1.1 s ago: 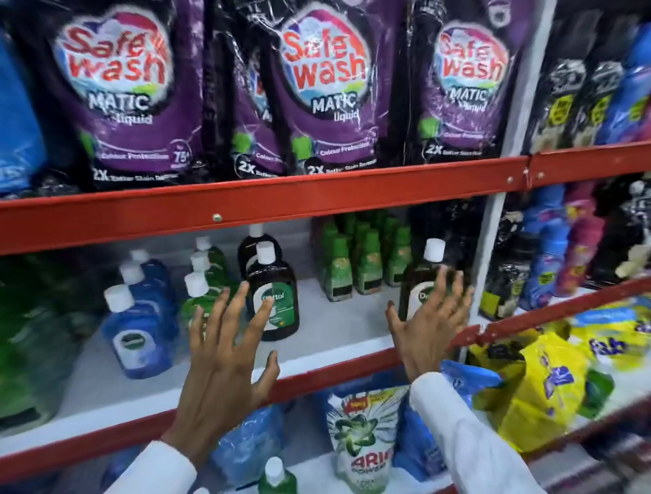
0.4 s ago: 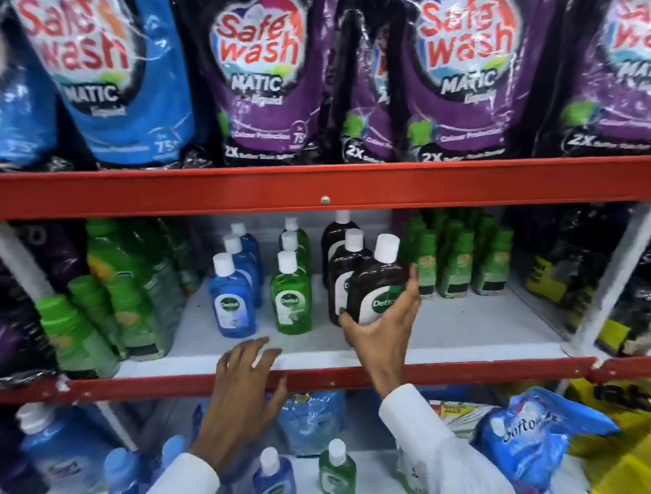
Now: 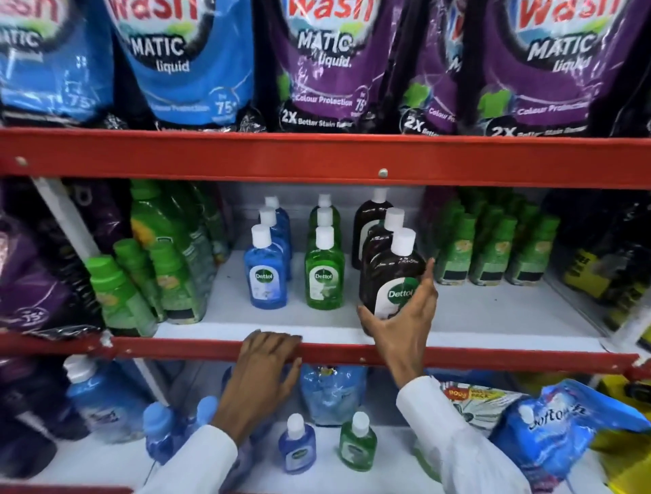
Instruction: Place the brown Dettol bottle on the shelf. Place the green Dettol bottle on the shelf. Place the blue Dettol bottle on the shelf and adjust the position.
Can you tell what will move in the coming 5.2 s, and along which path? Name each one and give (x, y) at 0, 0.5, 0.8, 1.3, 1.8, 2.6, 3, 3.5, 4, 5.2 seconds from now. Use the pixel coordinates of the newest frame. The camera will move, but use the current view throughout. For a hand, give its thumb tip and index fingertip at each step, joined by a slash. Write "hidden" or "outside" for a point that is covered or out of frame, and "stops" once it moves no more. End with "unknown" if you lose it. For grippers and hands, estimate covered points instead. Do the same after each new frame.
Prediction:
green Dettol bottle: (358, 444) (358, 444) (354, 439) (314, 317) (311, 301) (258, 289) stops
blue Dettol bottle: (297, 446) (297, 446) (297, 446) (297, 446) (297, 446) (297, 446) (292, 440) (257, 303) (261, 292) (258, 294)
left hand: (296, 360)/(297, 342) (293, 376)/(298, 336) (269, 377)/(273, 335) (260, 375)/(267, 335) (259, 380)/(266, 334) (235, 380)/(241, 335) (228, 376)/(236, 337) (223, 373)/(225, 339) (222, 363)/(225, 335) (252, 318)/(246, 301)
right hand: (357, 304)/(434, 259) (366, 430)/(364, 396) (351, 444)/(355, 422) (316, 315)/(334, 279) (318, 288)/(327, 278) (310, 427)/(300, 398) (293, 450)/(292, 427) (245, 293)/(263, 270) (254, 284)/(269, 261) (275, 315)/(281, 301)

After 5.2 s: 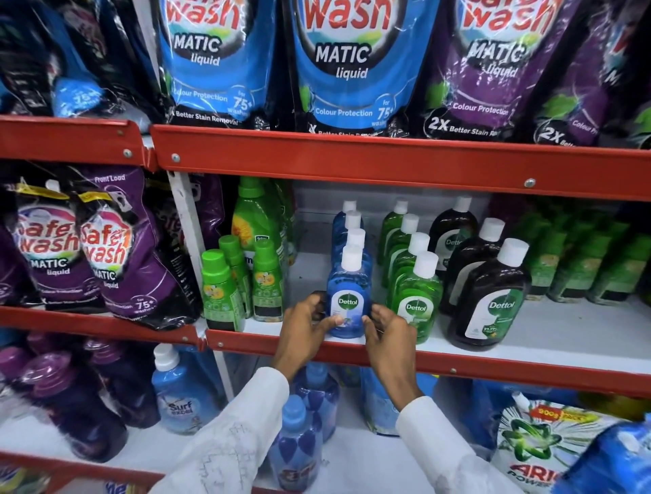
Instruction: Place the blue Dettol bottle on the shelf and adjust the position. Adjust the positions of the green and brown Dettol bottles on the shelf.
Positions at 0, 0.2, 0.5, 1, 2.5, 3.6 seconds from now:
left hand: (343, 319)/(335, 303) (343, 320)/(325, 298) (345, 316)/(327, 294) (343, 322)/(329, 296) (403, 331)/(391, 312) (457, 329)/(449, 315)
right hand: (369, 318)/(372, 305) (370, 318)/(374, 302) (405, 330)/(401, 316) (362, 316)/(358, 305) (430, 326)/(441, 308) (507, 334)/(505, 313)

